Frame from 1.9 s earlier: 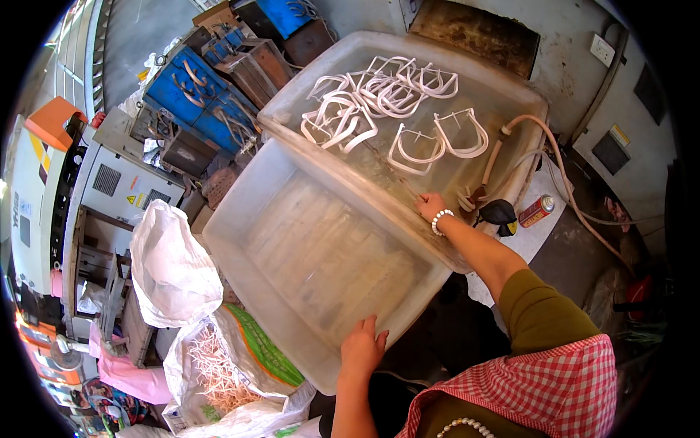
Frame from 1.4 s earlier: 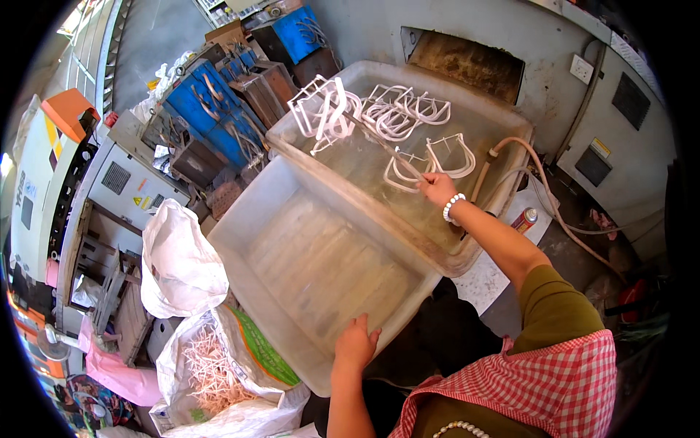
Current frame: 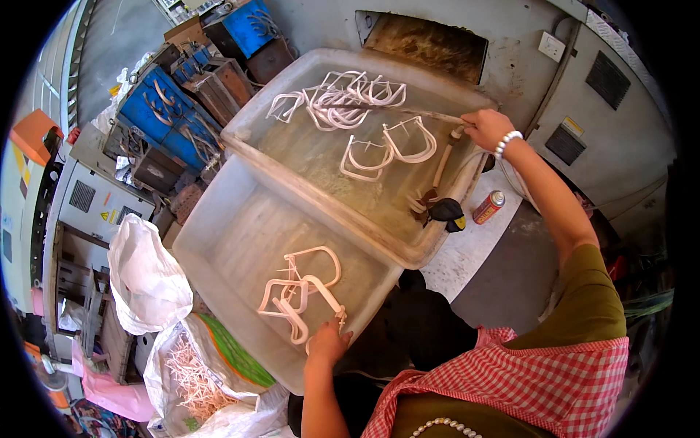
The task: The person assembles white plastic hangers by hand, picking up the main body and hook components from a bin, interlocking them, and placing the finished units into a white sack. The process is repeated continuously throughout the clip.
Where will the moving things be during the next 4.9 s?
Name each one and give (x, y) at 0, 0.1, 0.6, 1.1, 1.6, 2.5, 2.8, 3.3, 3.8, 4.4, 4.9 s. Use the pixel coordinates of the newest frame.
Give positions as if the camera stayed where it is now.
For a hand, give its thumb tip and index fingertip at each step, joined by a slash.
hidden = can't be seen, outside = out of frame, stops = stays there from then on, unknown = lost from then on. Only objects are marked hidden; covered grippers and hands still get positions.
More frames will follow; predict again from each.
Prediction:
long thin dark rod: (410, 111) (398, 106) (369, 103) (348, 131) (346, 122) (358, 89) (404, 179) (331, 350) (325, 276) (283, 279) (283, 279)
large tangle of white plastic hangers: (339, 103) (339, 103) (332, 102) (308, 113) (288, 106) (171, 148) (209, 368) (264, 397) (231, 392) stops
left hand: (350, 334)/(337, 320) (347, 337)/(335, 322) (350, 347)/(336, 332) (354, 342)/(340, 328) (354, 341)/(341, 329) (348, 333)/(337, 325) (374, 334)/(363, 322) (379, 357)/(370, 351) (361, 351)/(360, 345) (355, 351)/(354, 347) (288, 341)/(258, 335)
right hand: (471, 130)/(468, 126) (458, 123)/(457, 120) (398, 108)/(398, 109) (378, 152)/(379, 149) (390, 158)/(390, 155) (488, 133)/(473, 115) (562, 187)/(543, 152) (475, 257)/(460, 238) (398, 256)/(399, 248) (333, 292)/(347, 290) (308, 266)/(313, 265)

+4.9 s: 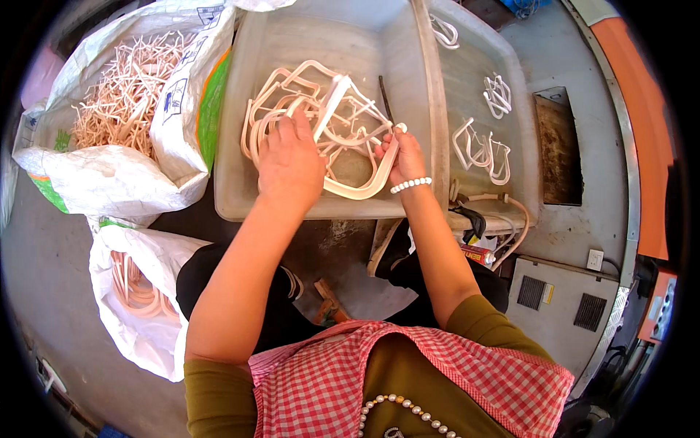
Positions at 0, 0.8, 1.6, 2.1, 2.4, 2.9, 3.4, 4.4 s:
stack of white U-shaped plastic hangers: (352, 148) (364, 169) (350, 147) (376, 157) (365, 209) (354, 169) (310, 130) (315, 183)
thin branched white plastic sprue: (366, 109) (369, 103) (394, 95) (410, 90) (392, 176) (398, 96) (422, 159) hidden
left hand: (315, 155)/(298, 114) (324, 108)/(332, 131) (355, 129)/(355, 124) (381, 174)/(375, 174) (370, 189)/(365, 189) (363, 150)/(366, 165) (354, 167)/(344, 158) (337, 177)/(336, 180)
right hand: (395, 128)/(394, 131) (372, 145)/(371, 127) (371, 114)/(347, 114) (430, 74)/(402, 77) (368, 170)/(359, 159) (432, 117)/(433, 107) (422, 168)/(431, 161) (288, 120)/(264, 104)

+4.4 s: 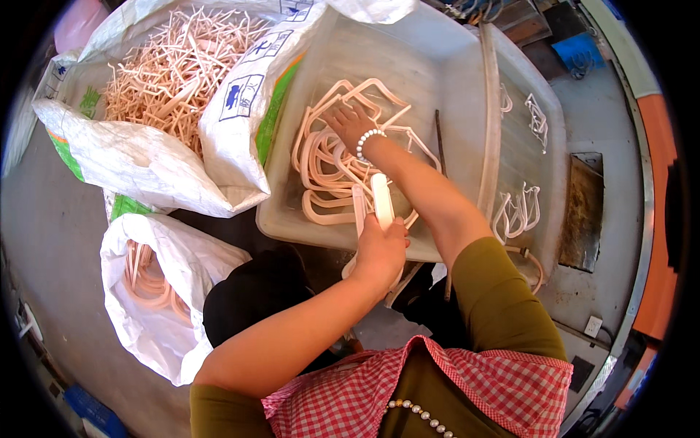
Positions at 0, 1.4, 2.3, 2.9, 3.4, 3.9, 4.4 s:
stack of white U-shaped plastic hangers: (374, 219) (410, 213) (410, 219) (433, 237) (434, 279) (405, 258) (413, 265)
bunch of thin white plastic sprues: hidden hidden hidden hidden hidden (461, 253) (493, 247)
left hand: (400, 219)/(395, 221) (447, 200)/(444, 200) (443, 214)/(440, 209) (456, 236)/(455, 220) (443, 295)/(448, 256) (395, 319)/(430, 267) (408, 318)/(427, 272)
right hand: (346, 136)/(325, 112) (448, 252)/(464, 235) (552, 248)/(549, 248) (448, 272)/(444, 306) (500, 238)/(518, 206) (445, 238)/(426, 248) (481, 289)/(478, 245)

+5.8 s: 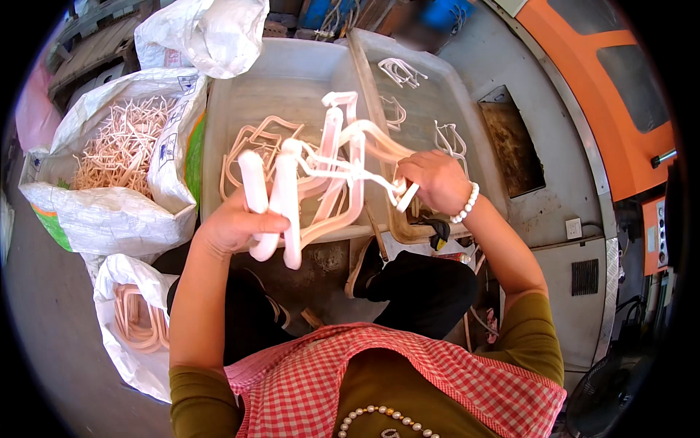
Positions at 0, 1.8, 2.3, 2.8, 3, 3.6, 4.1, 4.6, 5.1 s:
stack of white U-shaped plastic hangers: (306, 192) (328, 193) (320, 214) (322, 216) (313, 208) (304, 199) (287, 193) (277, 180) (251, 174)
bunch of thin white plastic sprues: (352, 173) hidden hidden hidden hidden hidden hidden (346, 173) (341, 268)
left hand: (285, 219)/(290, 205) (324, 187)/(325, 178) (330, 202)/(334, 182) (342, 208)/(340, 191) (326, 191)/(326, 176) (328, 192)/(329, 174) (321, 190)/(315, 168) (327, 233)/(329, 211) (301, 187)/(290, 163)
right hand: (413, 183)/(409, 179) (356, 175)/(355, 177) (338, 174)/(324, 177) (335, 167)/(333, 165) (337, 174)/(339, 169) (330, 161)/(331, 151) (348, 163)/(349, 133) (364, 165)/(357, 151) (335, 263)/(335, 275)

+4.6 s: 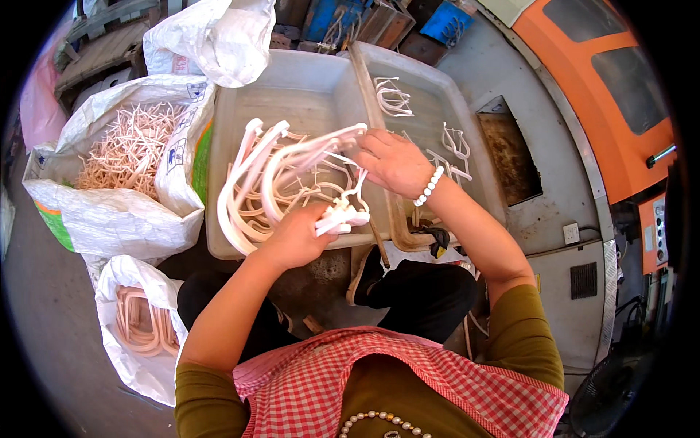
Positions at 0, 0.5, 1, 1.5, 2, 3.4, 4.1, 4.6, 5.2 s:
stack of white U-shaped plastic hangers: (287, 186) (260, 180) (291, 185) (298, 208) (282, 198) (290, 196) (310, 212) (324, 227) (271, 181)
bunch of thin white plastic sprues: (352, 181) (347, 270) (354, 151) (355, 190) (347, 136) (395, 201) (438, 200) (375, 178) (374, 236)
left hand: (333, 238)/(335, 217) (308, 193)/(298, 171) (328, 231)/(341, 203) (325, 195)/(324, 187) (333, 227)/(322, 210) (332, 228)/(327, 211) (332, 210)/(331, 191) (342, 230)/(346, 208) (322, 202)/(318, 187)
right hand: (369, 173)/(363, 159) (341, 265)/(341, 277) (342, 142)/(348, 154) (353, 192)/(356, 188) (341, 136)/(340, 131) (392, 178)/(371, 172) (427, 185)/(425, 173) (372, 177)/(369, 168) (370, 241)/(357, 248)

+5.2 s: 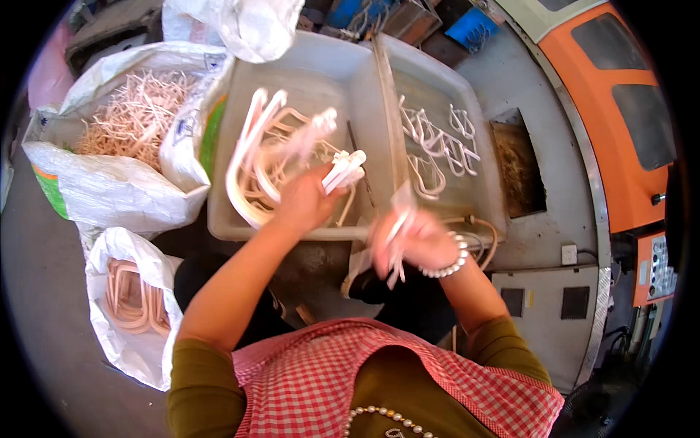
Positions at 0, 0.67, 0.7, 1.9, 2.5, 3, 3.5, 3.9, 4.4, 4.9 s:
stack of white U-shaped plastic hangers: (290, 162) (298, 182) (298, 183) (360, 198) (353, 218) (340, 210) (107, 306) (98, 318) (160, 320) (185, 286)
left hand: (341, 192)/(338, 175) (317, 155)/(314, 149) (318, 156)/(315, 149) (321, 163)/(335, 172) (353, 230)/(392, 218) (364, 232)/(385, 198) (164, 358)/(131, 240) (118, 270)/(106, 266) (208, 312)/(188, 297) (220, 281)/(216, 270)
right hand: (394, 240)/(377, 246) (313, 126)/(317, 108) (321, 136)/(319, 124) (404, 235)/(396, 220) (329, 201)/(321, 180) (326, 187)/(325, 157) (379, 145)/(385, 116) (174, 286)/(195, 243) (201, 306)/(198, 295) (205, 283)/(207, 243)

